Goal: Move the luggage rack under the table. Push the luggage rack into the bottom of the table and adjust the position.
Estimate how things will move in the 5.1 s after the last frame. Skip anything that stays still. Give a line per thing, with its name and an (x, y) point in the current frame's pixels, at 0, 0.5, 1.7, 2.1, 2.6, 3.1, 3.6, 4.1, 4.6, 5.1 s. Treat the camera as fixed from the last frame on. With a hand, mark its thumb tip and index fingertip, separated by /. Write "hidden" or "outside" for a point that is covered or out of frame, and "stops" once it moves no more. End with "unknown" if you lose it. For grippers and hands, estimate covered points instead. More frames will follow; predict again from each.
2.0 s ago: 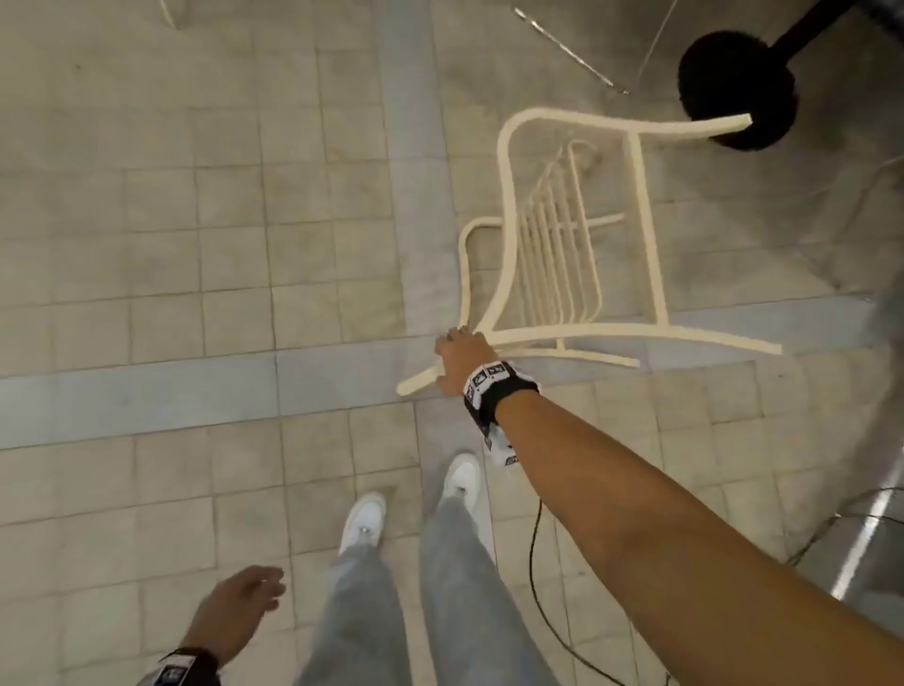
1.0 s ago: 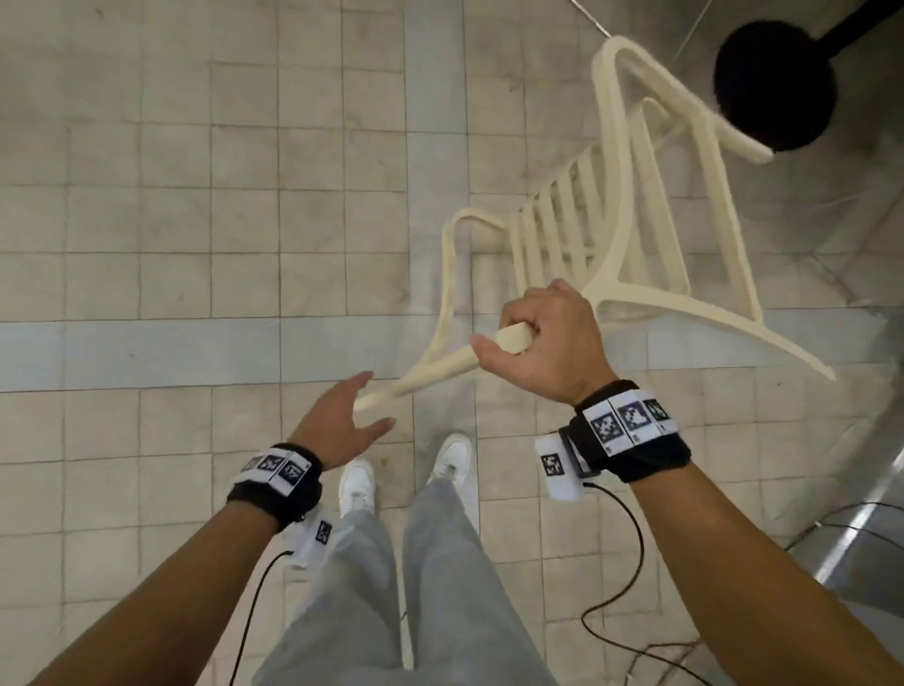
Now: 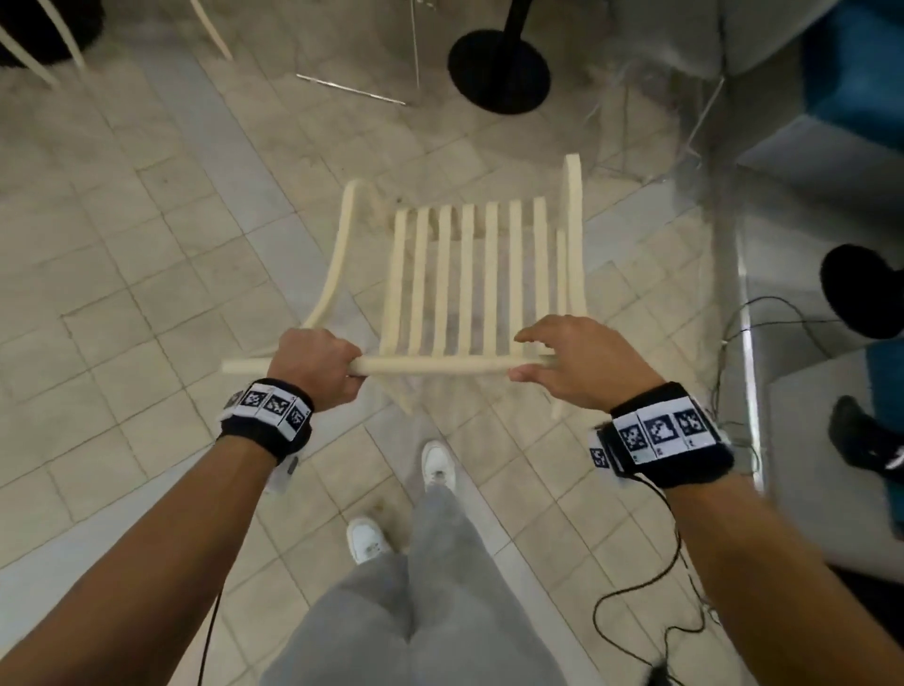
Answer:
cream slatted chair-like luggage rack: (469, 283) (517, 337) hidden hidden (546, 201) (545, 131) (568, 56) (565, 29) outside outside
left hand: (363, 370)/(343, 374) (446, 422)/(432, 414) unknown
right hand: (510, 373)/(518, 336) (581, 481)/(557, 453) unknown

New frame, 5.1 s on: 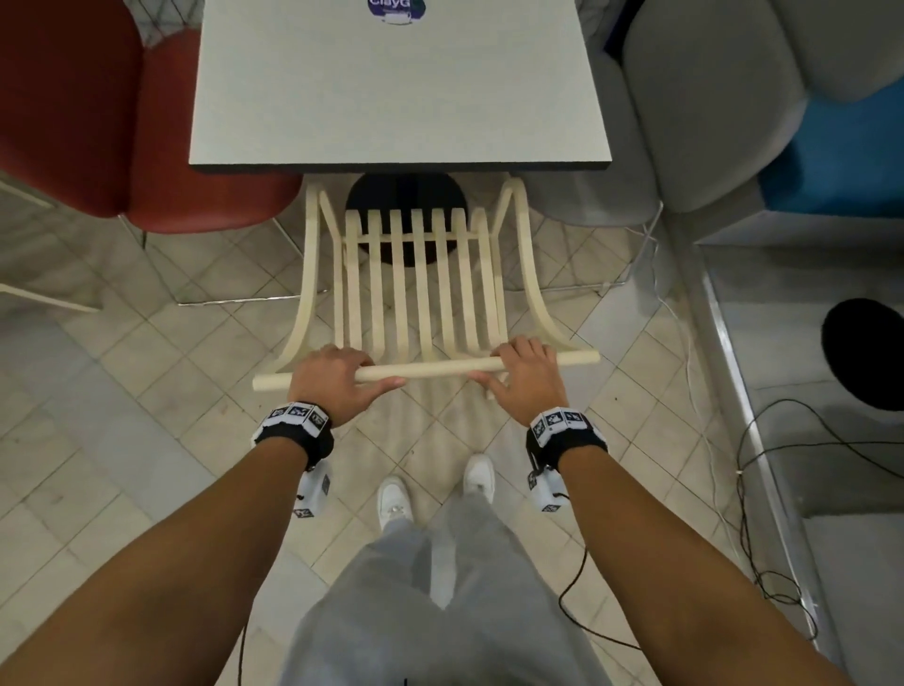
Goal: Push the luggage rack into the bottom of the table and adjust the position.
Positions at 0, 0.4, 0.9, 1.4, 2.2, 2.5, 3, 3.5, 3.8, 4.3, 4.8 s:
cream slatted chair-like luggage rack: (418, 287) (432, 274) (434, 225) (413, 213) (439, 226) (440, 229) (435, 239) (416, 240) (408, 238) (411, 239) (420, 240)
left hand: (400, 379)/(367, 376) (386, 376)/(345, 376) (401, 302)/(358, 306) (385, 288)/(357, 289) (401, 320)/(382, 319) (393, 322)/(380, 321) (372, 339)/(359, 327) (344, 341)/(336, 330) (335, 337)/(326, 326) (350, 337)/(338, 326) (358, 332)/(345, 321)
right hand: (473, 369)/(497, 362) (505, 361)/(524, 355) (509, 288)/(532, 288) (505, 279)/(524, 268) (536, 287)/(555, 285) (545, 295)/(547, 285) (507, 323)/(515, 314) (482, 312)/(498, 316) (470, 314)/(489, 312) (494, 316)/(506, 309) (510, 318)/(521, 315)

